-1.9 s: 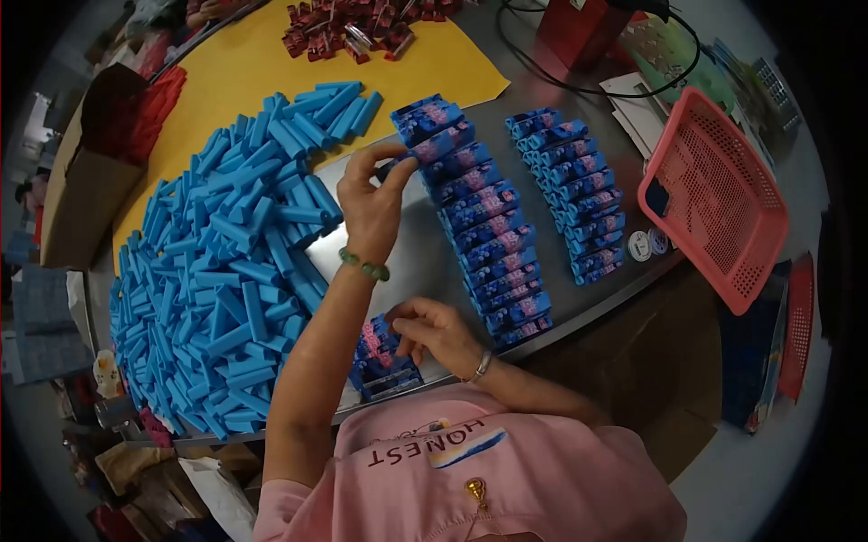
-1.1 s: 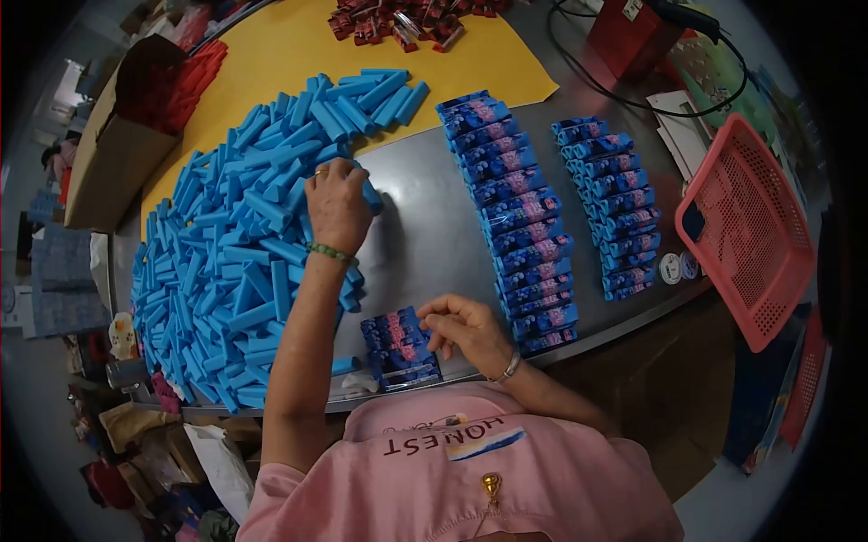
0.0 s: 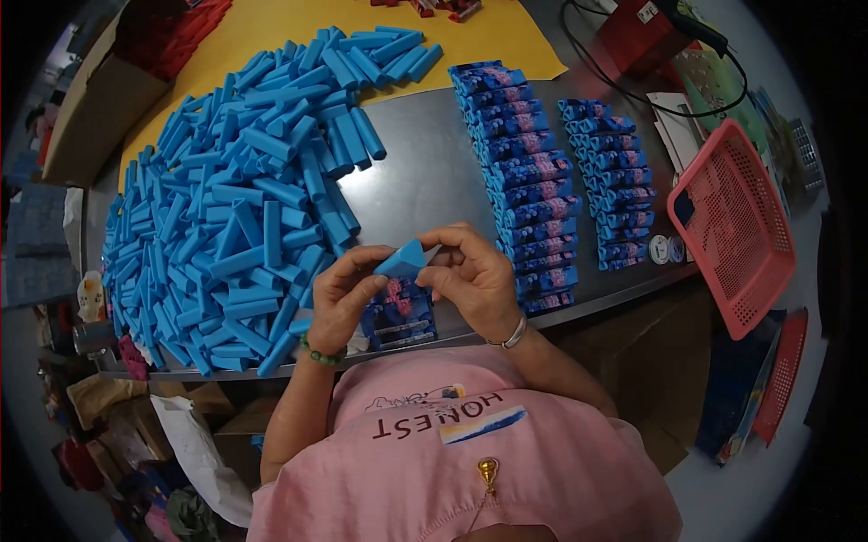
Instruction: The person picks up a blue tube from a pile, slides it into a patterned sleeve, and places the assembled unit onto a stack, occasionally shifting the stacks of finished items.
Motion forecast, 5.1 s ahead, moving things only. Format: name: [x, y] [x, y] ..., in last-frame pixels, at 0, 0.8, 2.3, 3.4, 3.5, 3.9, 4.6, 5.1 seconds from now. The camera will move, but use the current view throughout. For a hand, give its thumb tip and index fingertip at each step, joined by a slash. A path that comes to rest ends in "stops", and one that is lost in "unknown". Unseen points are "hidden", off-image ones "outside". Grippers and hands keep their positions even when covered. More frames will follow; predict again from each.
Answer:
blue triangular tube: [403, 260] [427, 261] [418, 259] [524, 118] [519, 126] stops
blue and pink patterned sleeve: hidden [390, 284] [397, 268] [524, 118] [519, 126] stops
blue triangular tube: [368, 134] [368, 134] [368, 134] [368, 134] [368, 134] [367, 128] [383, 225] [404, 263]
left hand: [384, 278]/[388, 252] [387, 317]/[379, 298] [399, 282]/[402, 258] [515, 128]/[512, 113] [514, 131]/[511, 117] [385, 131]/[369, 120] [371, 252]/[365, 224] [372, 288]/[367, 259]
right hand: [424, 271]/[418, 244] [444, 263]/[442, 240] [454, 227]/[427, 230] [452, 257]/[436, 258] [453, 257]/[437, 257] [448, 257]/[435, 256] [450, 232]/[436, 210] [425, 265]/[414, 242]

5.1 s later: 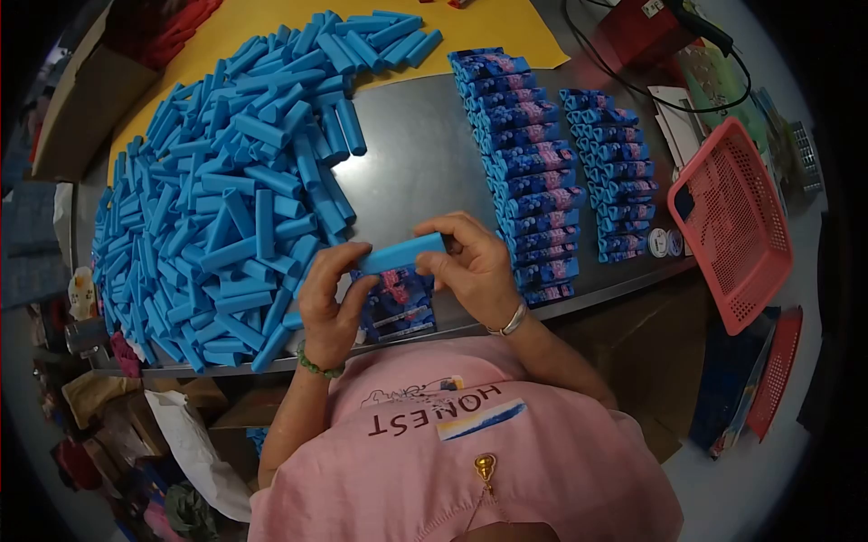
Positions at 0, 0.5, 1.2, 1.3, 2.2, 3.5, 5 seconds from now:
blue triangular tube: [403, 253] [426, 250] [455, 237] [451, 239] [411, 246] [398, 96] [387, 100]
blue and pink patterned sleeve: hidden [385, 278] [392, 262] [394, 263] [406, 247] [399, 95] [387, 100]
left hand: [370, 280]/[365, 251] [385, 305]/[379, 291] [383, 272]/[385, 267] [388, 274]/[387, 265] [404, 262]/[406, 235] [389, 97]/[390, 92] [384, 269]/[377, 234]
right hand: [426, 257]/[414, 233] [448, 249]/[446, 230] [486, 219]/[475, 204] [480, 221]/[470, 209] [441, 228]/[422, 224] [447, 232]/[431, 229] [400, 268]/[389, 224]

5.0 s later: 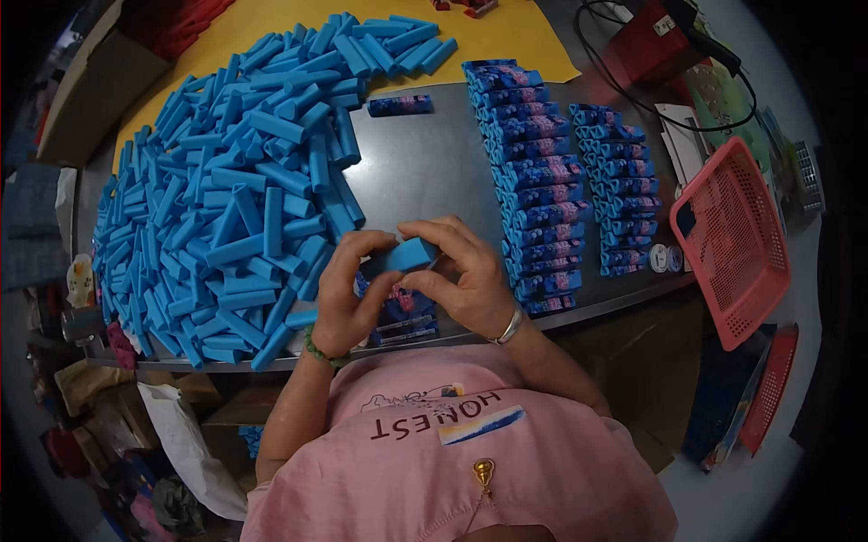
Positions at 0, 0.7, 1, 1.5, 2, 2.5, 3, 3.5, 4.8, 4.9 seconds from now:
blue triangular tube: [403, 257] [435, 260] [442, 259] [430, 262] [409, 261] [419, 236] [416, 122] [405, 124] stops
blue and pink patterned sleeve: hidden [384, 275] [384, 275] [398, 274] [404, 263] [416, 237] [416, 122] [405, 124] stops
left hand: [394, 273]/[390, 238] [386, 299]/[381, 294] [368, 284]/[368, 283] [388, 288]/[391, 275] [399, 276]/[398, 254] [412, 245]/[414, 229] [406, 123]/[407, 112] [357, 132]/[342, 114] [392, 311]/[381, 280] [390, 323]/[382, 294]
right hand: [411, 273]/[403, 229] [455, 254]/[454, 242] [467, 245]/[460, 235] [447, 247]/[445, 235] [432, 245]/[416, 240] [448, 226]/[434, 219] [450, 241]/[435, 235] [455, 249]/[441, 243] [453, 251]/[453, 232] [456, 250]/[456, 231]

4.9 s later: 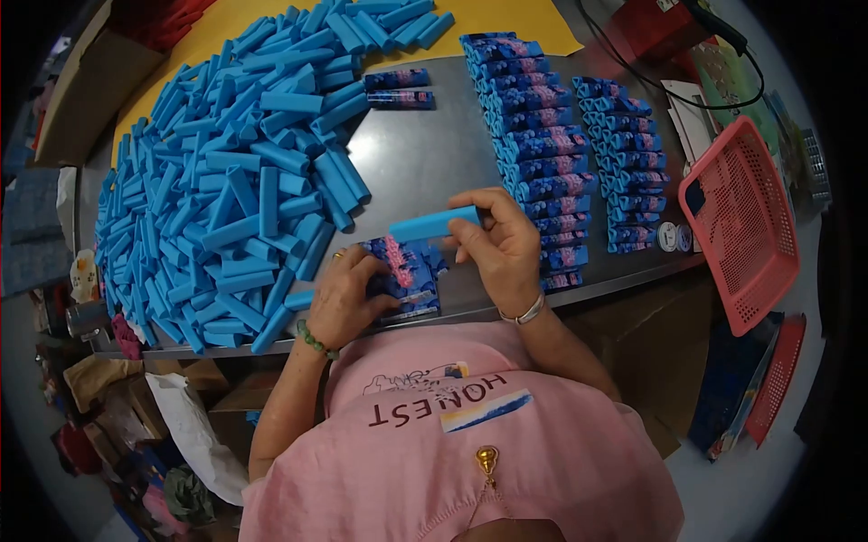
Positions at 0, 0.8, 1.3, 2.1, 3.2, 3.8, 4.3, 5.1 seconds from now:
blue triangular tube: [434, 224] [444, 231] [408, 237] [401, 171] [406, 111] stops
blue and pink patterned sleeve: [388, 255] [378, 252] [388, 245] [401, 170] [406, 111] stops
blue triangular tube: hidden hidden hidden hidden hidden [389, 203] [428, 226] [439, 230]
left hand: [390, 301]/[381, 271] [366, 269]/[364, 269] [381, 262]/[384, 239] [396, 180]/[388, 165] [346, 99]/[346, 98] [396, 227]/[396, 194] [385, 272]/[370, 236] [370, 265]/[369, 264]
right hand: [454, 222]/[454, 203] [465, 219]/[461, 202] [426, 226]/[418, 204] [456, 198]/[443, 190] [461, 226]/[445, 219] [443, 216]/[431, 190] [451, 227]/[452, 209] [472, 216]/[463, 203]

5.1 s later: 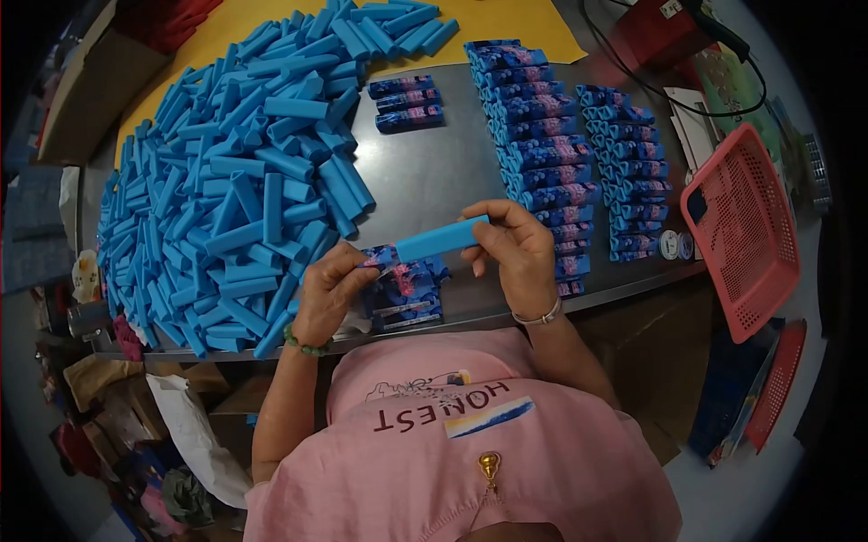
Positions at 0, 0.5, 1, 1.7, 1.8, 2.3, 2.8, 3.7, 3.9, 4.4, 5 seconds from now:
blue triangular tube: [442, 238] [412, 244] [405, 237] [420, 133] stops
blue and pink patterned sleeve: [378, 257] [395, 249] [402, 238] [420, 133] [414, 137] stops
blue triangular tube: hidden hidden hidden hidden hidden hidden [372, 193] [405, 241] [411, 232] [400, 249] [424, 238]
left hand: [373, 273]/[372, 272] [391, 265]/[392, 239] [397, 256]/[398, 226] [414, 142]/[411, 120] [400, 148]/[395, 124] [365, 181]/[350, 160] [353, 185]/[369, 174] [405, 261]/[406, 228] [385, 267]/[380, 214] [396, 268]/[406, 236] [391, 301]/[386, 280]
right hand: [475, 226]/[467, 213] [435, 232]/[423, 218] [435, 222]/[420, 216] [456, 225]/[444, 220] [456, 226]/[443, 220] [452, 239]/[443, 231] [450, 245]/[438, 240] [434, 227]/[429, 206] [449, 212]/[428, 214] [443, 247]/[432, 214] [454, 239]/[452, 219]

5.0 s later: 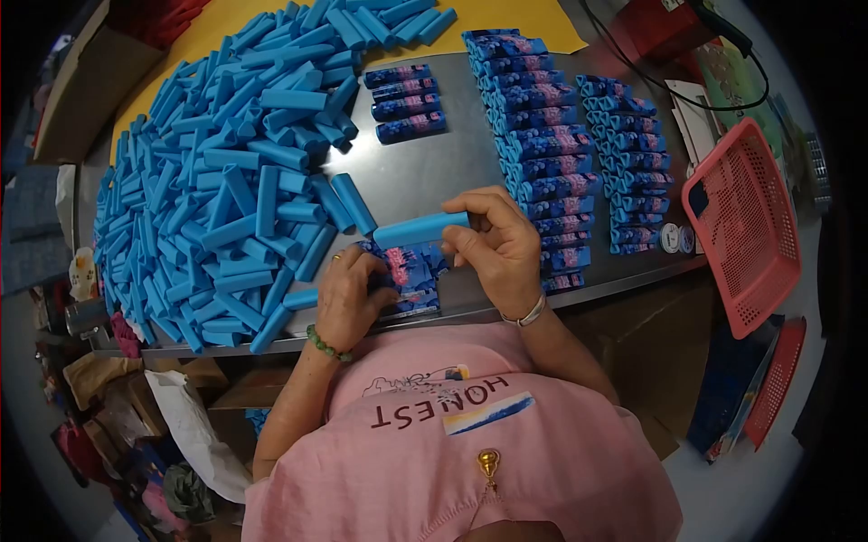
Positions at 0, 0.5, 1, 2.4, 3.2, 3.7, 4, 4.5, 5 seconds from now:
blue triangular tube: [420, 229] [434, 234] [438, 232] [405, 188] [412, 137] stops
blue and pink patterned sleeve: [385, 257] [373, 248] [375, 248] [405, 188] [412, 137] stops
blue triangular tube: hidden hidden hidden hidden hidden [291, 85] [378, 185] [404, 223] [416, 243]
left hand: [388, 293]/[382, 272] [370, 274]/[367, 266] [374, 269]/[370, 263] [409, 205]/[396, 185] [350, 113]/[360, 83] [278, 109]/[288, 69] [368, 209]/[380, 173] [411, 250]/[409, 209] [399, 258]/[407, 221]
right hand: [451, 230]/[449, 209] [462, 228]/[461, 210] [467, 224]/[463, 206] [453, 208]/[438, 202] [453, 226]/[440, 221] [450, 235]/[437, 229] [443, 221]/[433, 201] [436, 220]/[416, 216] [433, 248]/[423, 224]

